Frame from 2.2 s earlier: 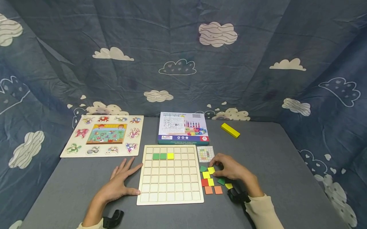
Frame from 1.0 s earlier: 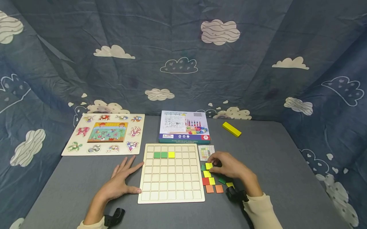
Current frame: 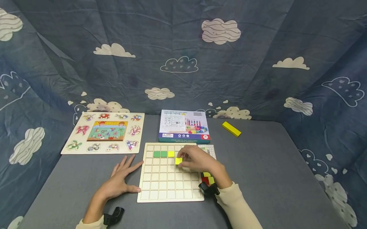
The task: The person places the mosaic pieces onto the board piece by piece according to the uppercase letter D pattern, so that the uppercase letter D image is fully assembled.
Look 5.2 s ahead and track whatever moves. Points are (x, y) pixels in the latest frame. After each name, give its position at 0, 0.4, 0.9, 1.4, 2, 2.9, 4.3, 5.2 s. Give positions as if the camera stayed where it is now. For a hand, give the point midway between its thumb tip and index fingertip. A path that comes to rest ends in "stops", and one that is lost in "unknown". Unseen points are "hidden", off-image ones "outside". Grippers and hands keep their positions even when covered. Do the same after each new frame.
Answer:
yellow square mosaic tile: (178, 161) (168, 160) (158, 159) stops
right hand: (184, 161) (173, 160) (164, 159) (162, 160) (161, 160) (165, 161) (194, 168) (208, 171)

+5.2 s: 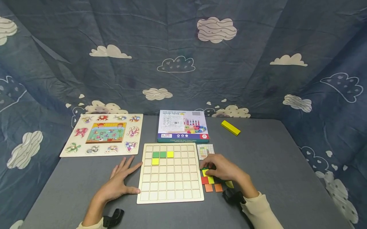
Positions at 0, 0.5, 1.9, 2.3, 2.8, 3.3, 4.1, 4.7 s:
yellow square mosaic tile: (205, 172) (206, 173) (208, 171) (198, 170) (182, 168) (164, 169) (153, 167) (155, 170)
right hand: (208, 171) (211, 171) (214, 172) (203, 170) (187, 167) (171, 169) (160, 166) (162, 169)

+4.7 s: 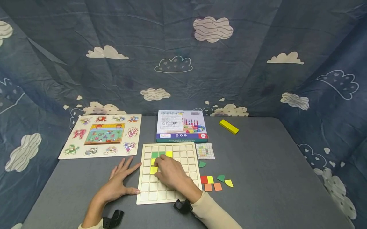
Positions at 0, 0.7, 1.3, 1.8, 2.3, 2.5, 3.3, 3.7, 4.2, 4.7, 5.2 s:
yellow square mosaic tile: (210, 179) (210, 179) (210, 179) (210, 179) (210, 179) (210, 179) (210, 179) (210, 179) (210, 178) (208, 173) (208, 171)
right hand: (161, 169) (161, 168) (161, 168) (162, 167) (166, 169) (171, 172) (198, 180) (210, 176) (215, 177) (215, 173) (214, 172)

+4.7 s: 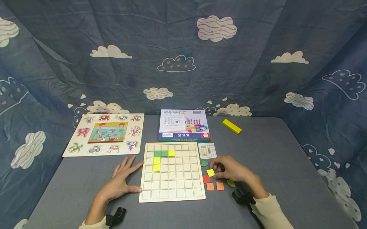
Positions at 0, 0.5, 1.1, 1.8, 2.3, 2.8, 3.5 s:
yellow square mosaic tile: (210, 172) (211, 171) (201, 170) (181, 173) (166, 173) (156, 174) (157, 176)
right hand: (217, 173) (216, 172) (207, 172) (187, 174) (172, 173) (163, 173) (163, 174)

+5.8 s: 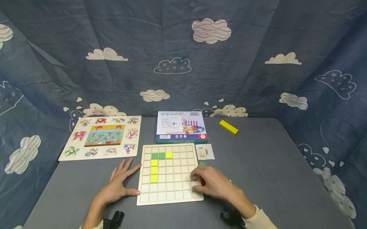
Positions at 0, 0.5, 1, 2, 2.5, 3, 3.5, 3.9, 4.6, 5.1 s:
orange square mosaic tile: (208, 188) (208, 188) (208, 187) (208, 188) (209, 185) (201, 181) (189, 180) (177, 180) (158, 182) (154, 185)
right hand: (197, 183) (207, 185) (212, 187) (214, 187) (215, 185) (207, 182) (196, 181) (184, 180) (166, 182) (162, 185)

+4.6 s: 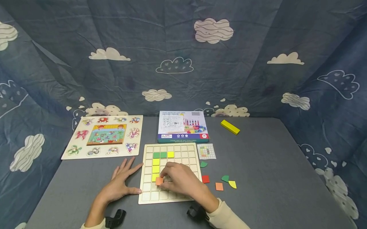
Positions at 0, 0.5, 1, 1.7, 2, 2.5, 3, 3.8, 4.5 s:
right hand: (167, 182) (163, 184) (164, 184) (162, 185) (163, 184) (166, 179) (172, 176) (203, 182) (221, 185)

